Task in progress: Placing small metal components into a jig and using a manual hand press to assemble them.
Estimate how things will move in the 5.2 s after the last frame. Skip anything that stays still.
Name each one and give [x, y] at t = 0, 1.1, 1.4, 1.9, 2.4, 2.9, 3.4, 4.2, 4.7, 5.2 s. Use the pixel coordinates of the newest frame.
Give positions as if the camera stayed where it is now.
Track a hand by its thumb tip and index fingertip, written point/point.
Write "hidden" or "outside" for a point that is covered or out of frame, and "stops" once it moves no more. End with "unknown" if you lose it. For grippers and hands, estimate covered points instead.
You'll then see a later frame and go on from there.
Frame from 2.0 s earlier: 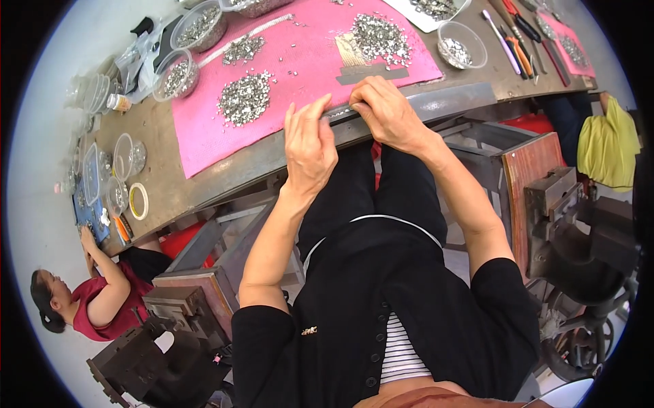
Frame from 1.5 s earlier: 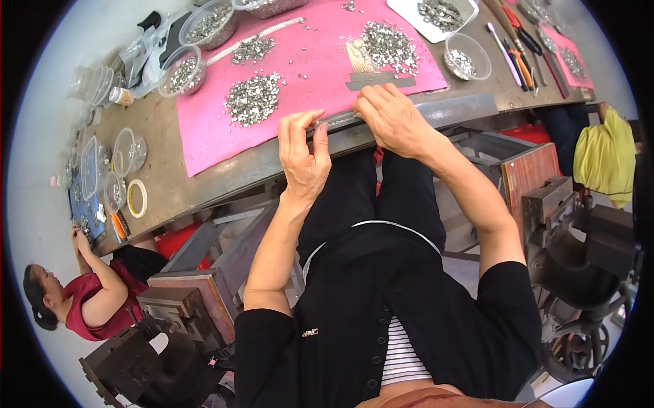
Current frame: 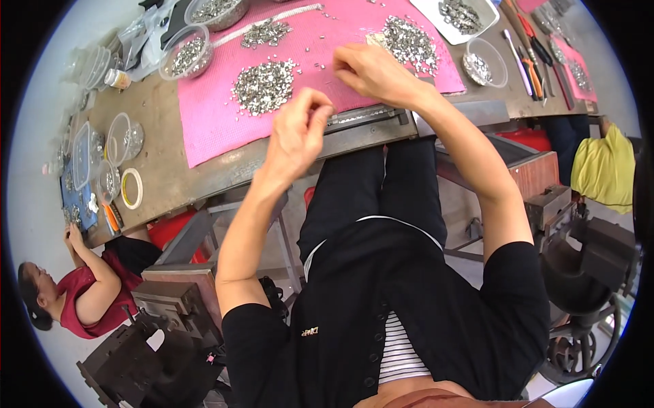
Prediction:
left hand: [327, 108]/[325, 106] [316, 116]/[314, 100] [275, 59]/[277, 51] [279, 46]/[268, 46] [270, 47]/[264, 45] [266, 45]/[264, 42] [330, 103]/[330, 97] [345, 118]/[344, 112] [347, 122]/[347, 115] [352, 125]/[351, 117]
right hand: [338, 72]/[339, 66] [349, 114]/[349, 109] [354, 122]/[351, 115] [300, 33]/[301, 30] [281, 32]/[289, 26] [291, 26]/[299, 25] [359, 114]/[362, 108] [363, 116]/[362, 110] [306, 34]/[304, 33] [289, 24]/[284, 23]

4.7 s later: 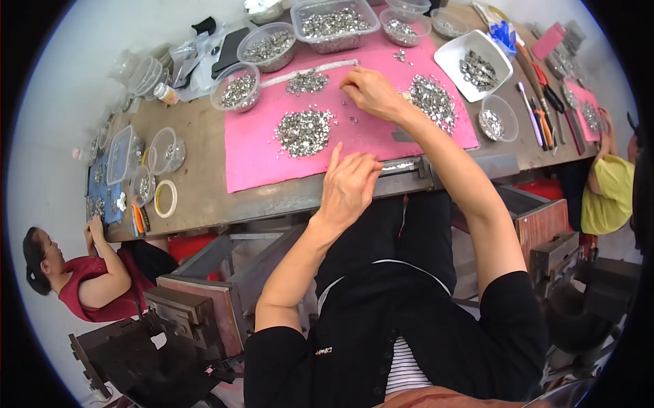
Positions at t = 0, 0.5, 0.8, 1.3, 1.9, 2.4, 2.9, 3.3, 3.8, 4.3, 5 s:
left hand: [375, 172]/[375, 166] [379, 174]/[379, 168] [382, 172]/[380, 165] [372, 167]/[373, 160] [374, 168]/[372, 163] [376, 171]/[375, 164] [339, 131]/[338, 127] [314, 93]/[301, 93] [313, 89]/[308, 89] [328, 105]/[325, 104] [357, 135]/[354, 131]
right hand: [346, 87]/[344, 85] [331, 74]/[326, 72] [333, 70]/[337, 69] [381, 138]/[384, 131] [388, 152]/[389, 145] [389, 164]/[392, 159] [395, 174]/[393, 166] [363, 98]/[359, 95] [328, 73]/[332, 72] [344, 79]/[342, 77] [397, 146]/[396, 144]

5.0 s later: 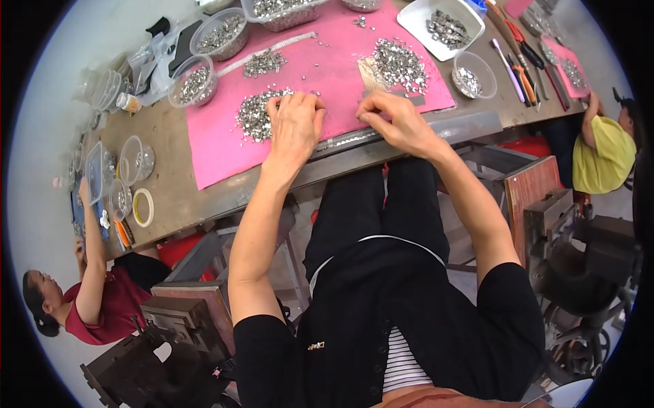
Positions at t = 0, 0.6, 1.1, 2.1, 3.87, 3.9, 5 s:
left hand: [322, 110]/[318, 106] [347, 132]/[345, 128] [354, 137]/[354, 131] [359, 133]/[356, 125] [351, 144]/[353, 132] [351, 146]/[353, 132] [352, 194]/[353, 188]
right hand: [364, 115]/[364, 113] [369, 139]/[368, 132] [396, 155]/[392, 149] [340, 206]/[338, 197] [331, 187]/[320, 173] [329, 185]/[318, 171] [362, 195]/[365, 192]

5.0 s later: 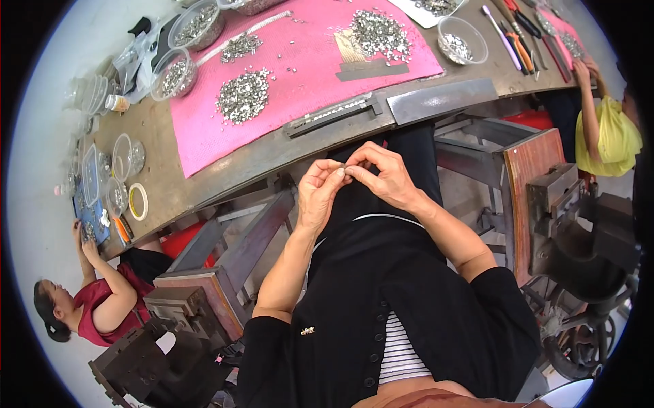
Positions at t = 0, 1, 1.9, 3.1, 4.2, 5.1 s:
long dark steel jig: [332, 114] [332, 114] [332, 114] [342, 113] [564, 206] [571, 212]
narrow steel jig bar: [332, 119] hidden hidden [341, 113] [540, 188] [551, 204]
assembled metal link strip: hidden hidden hidden [338, 106] [551, 195] [558, 201]
left hand: [339, 170]/[340, 164] [334, 110]/[330, 103] [325, 104]/[322, 100] [306, 128]/[276, 101] [541, 157]/[549, 151] [547, 219]/[562, 187]
right hand: [349, 170]/[352, 167] [352, 105]/[354, 99] [347, 106]/[348, 100] [378, 111]/[371, 84] [543, 227]/[555, 226] [551, 365]/[548, 375]

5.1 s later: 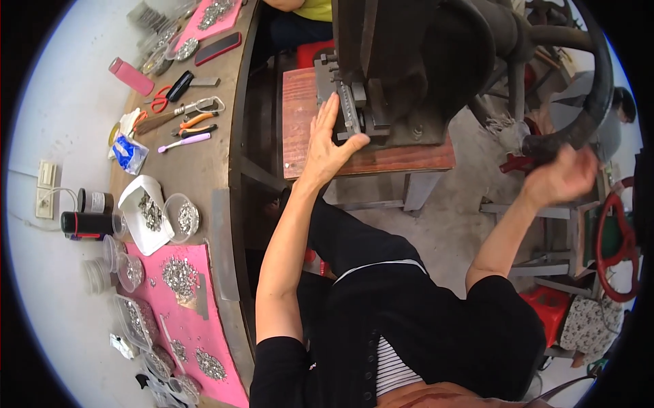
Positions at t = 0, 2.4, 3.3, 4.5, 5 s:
long dark steel jig: [349, 110] [366, 104] [233, 315] [231, 319] [228, 320]
narrow steel jig bar: [356, 109] hidden [226, 335] [239, 382] [239, 382]
black press handwheel: [547, 66] hidden [518, 119] stops
assembled metal link strip: [346, 108] hidden [229, 322] [223, 320] [221, 324]
left hand: [364, 135]/[334, 96] [359, 117]/[349, 104] [238, 330]/[228, 334] [250, 378]/[251, 368] [235, 340]/[224, 344]

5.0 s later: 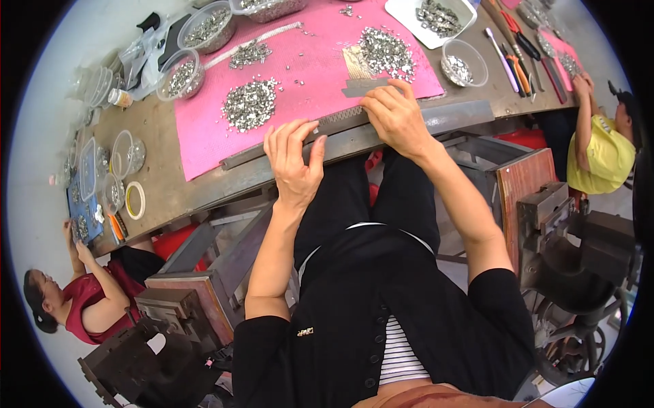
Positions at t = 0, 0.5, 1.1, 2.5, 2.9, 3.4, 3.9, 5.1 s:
long dark steel jig: [337, 121] [341, 124] [341, 126] [355, 120] stops
assembled metal link strip: [339, 115] [347, 118] hidden [396, 91] [376, 93] stops
left hand: [320, 139]/[312, 125] [311, 141]/[303, 126] [314, 140]/[307, 123] [378, 89]/[380, 82] [347, 80]/[351, 72] [335, 98]/[336, 93] [330, 99]/[329, 94] [345, 115]/[344, 110]
right hand: [368, 108]/[366, 100] [369, 119]/[364, 110] [408, 44]/[403, 37] [409, 97]/[410, 92] [402, 96]/[403, 91] [405, 97]/[406, 93] [398, 98]/[401, 94] [409, 86]/[409, 82]

